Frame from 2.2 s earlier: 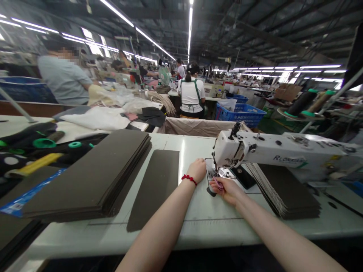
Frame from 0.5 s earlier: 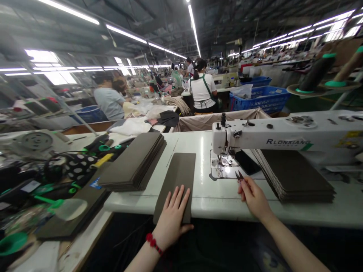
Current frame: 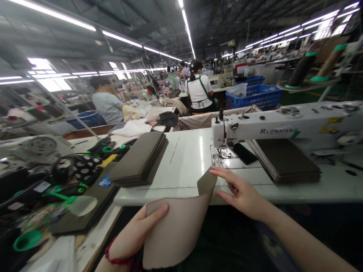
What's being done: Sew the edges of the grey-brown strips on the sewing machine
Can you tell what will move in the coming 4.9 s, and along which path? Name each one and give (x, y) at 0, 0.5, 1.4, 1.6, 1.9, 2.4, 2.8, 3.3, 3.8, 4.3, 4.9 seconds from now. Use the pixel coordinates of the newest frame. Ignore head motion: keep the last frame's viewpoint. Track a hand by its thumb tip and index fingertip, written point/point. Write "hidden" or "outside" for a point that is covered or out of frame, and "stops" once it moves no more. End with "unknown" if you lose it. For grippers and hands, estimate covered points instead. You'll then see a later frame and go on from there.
grey-brown fabric strip: (179, 223) outside outside outside outside (255, 249) (255, 242) outside outside outside outside
small thread snips: (233, 189) (282, 239) (264, 268) outside outside outside outside outside outside (272, 256) (271, 258)
left hand: (166, 204)/(171, 201) (213, 235)/(214, 216) outside outside outside (243, 266)/(250, 256) (239, 257)/(249, 249) (247, 252)/(252, 248) (253, 257)/(254, 255) (254, 258)/(257, 253) (254, 260)/(257, 255)
right hand: (222, 193)/(215, 174) (264, 248)/(265, 245) outside outside/(268, 268) outside outside outside outside (281, 269)/(283, 259) (272, 264)/(272, 257) (271, 265)/(270, 255)

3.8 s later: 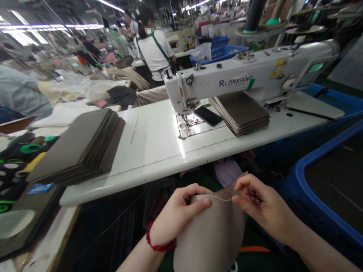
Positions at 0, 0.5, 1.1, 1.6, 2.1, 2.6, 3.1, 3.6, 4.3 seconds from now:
grey-brown fabric strip: (214, 230) (211, 233) (211, 233) (212, 233) (212, 235) (215, 232) (208, 225) (191, 217) (168, 161)
small thread snips: (253, 196) (228, 194) (228, 195) (245, 187) (229, 198) (249, 175) (242, 194) (223, 182) (207, 172)
left hand: (212, 201)/(215, 198) (212, 201)/(217, 195) (213, 202)/(217, 197) (214, 204)/(217, 198) (216, 205)/(217, 201) (215, 205)/(217, 200) (188, 210)/(194, 203) (176, 176)/(180, 163) (156, 156)/(144, 140)
right hand: (235, 199)/(237, 192) (229, 199)/(229, 193) (228, 200)/(228, 193) (236, 193)/(234, 190) (228, 204)/(227, 195) (244, 183)/(242, 175) (230, 199)/(225, 198) (209, 184)/(206, 183) (197, 176)/(195, 177)

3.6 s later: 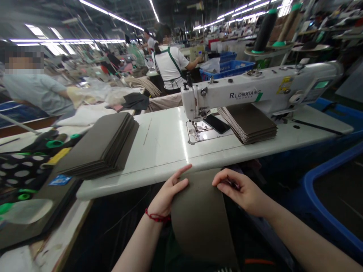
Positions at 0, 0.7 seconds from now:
grey-brown fabric strip: (201, 215) (180, 162)
small thread snips: (233, 184) (216, 176)
left hand: (188, 177)/(190, 165) (170, 157)/(160, 142)
right hand: (220, 185)/(216, 184) (206, 179)/(204, 180)

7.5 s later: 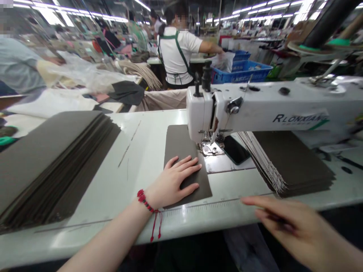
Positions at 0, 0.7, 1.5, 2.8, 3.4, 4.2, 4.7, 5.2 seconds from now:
grey-brown fabric strip: (185, 162) (183, 155) (178, 142) (179, 138) (175, 141) (120, 268) (174, 264) (200, 223)
small thread snips: (275, 218) (209, 176) (210, 178) (211, 178) (212, 177) (217, 209) (263, 210) (245, 250)
left hand: (198, 186)/(203, 167) (190, 176)/(196, 161) (188, 172)/(197, 161) (191, 170)/(193, 152) (191, 170)/(190, 153) (48, 263)/(90, 226) (101, 228)/(130, 203) outside/(175, 242)
right hand: (258, 219)/(244, 198) (215, 177)/(205, 162) (218, 180)/(205, 164) (218, 179)/(204, 164) (214, 178)/(205, 165) (198, 222)/(196, 216) (241, 221)/(236, 222) (248, 242)/(221, 226)

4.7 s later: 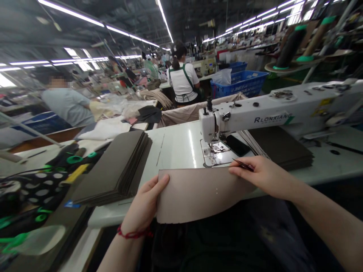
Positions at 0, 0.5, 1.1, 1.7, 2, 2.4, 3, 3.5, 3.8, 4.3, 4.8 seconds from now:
grey-brown fabric strip: (203, 193) (215, 186) (217, 184) (217, 185) (216, 184) (216, 184) (216, 185) (226, 193) outside outside outside
small thread snips: (243, 165) (245, 201) (244, 207) (231, 211) (232, 211) (229, 210) (238, 211) (243, 214) (266, 236) outside outside
left hand: (169, 178)/(175, 174) (195, 230)/(201, 194) (206, 208)/(211, 189) (209, 206)/(211, 189) (211, 206)/(210, 189) (211, 205)/(210, 188) (211, 205)/(210, 189) (214, 217)/(222, 205) (233, 245)/(239, 235) outside outside
right hand: (232, 169)/(232, 175) (247, 198)/(228, 189) (245, 211)/(243, 210) (229, 215)/(233, 222) (230, 215)/(234, 221) (227, 214)/(229, 219) (226, 212)/(225, 210) (229, 213)/(227, 216) (245, 239)/(243, 245) outside outside

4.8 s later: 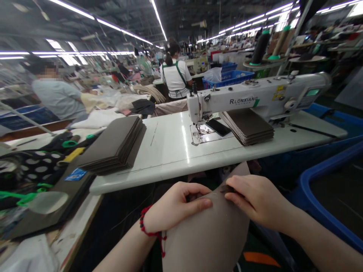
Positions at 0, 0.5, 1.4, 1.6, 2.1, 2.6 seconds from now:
grey-brown fabric strip: (213, 230) (214, 233) (178, 158) (176, 157) (181, 159) (182, 156)
small thread snips: (229, 189) (225, 195) (229, 170) (226, 166) (224, 165) (221, 162)
left hand: (214, 203)/(216, 201) (219, 204)/(222, 205) (184, 174)/(183, 165) (195, 162)/(194, 154) (210, 163)/(211, 164) (205, 170)/(208, 161)
right hand: (229, 196)/(231, 195) (226, 200)/(229, 200) (227, 171)/(227, 173) (223, 168)/(224, 170) (223, 167)/(225, 171) (223, 164)/(223, 169)

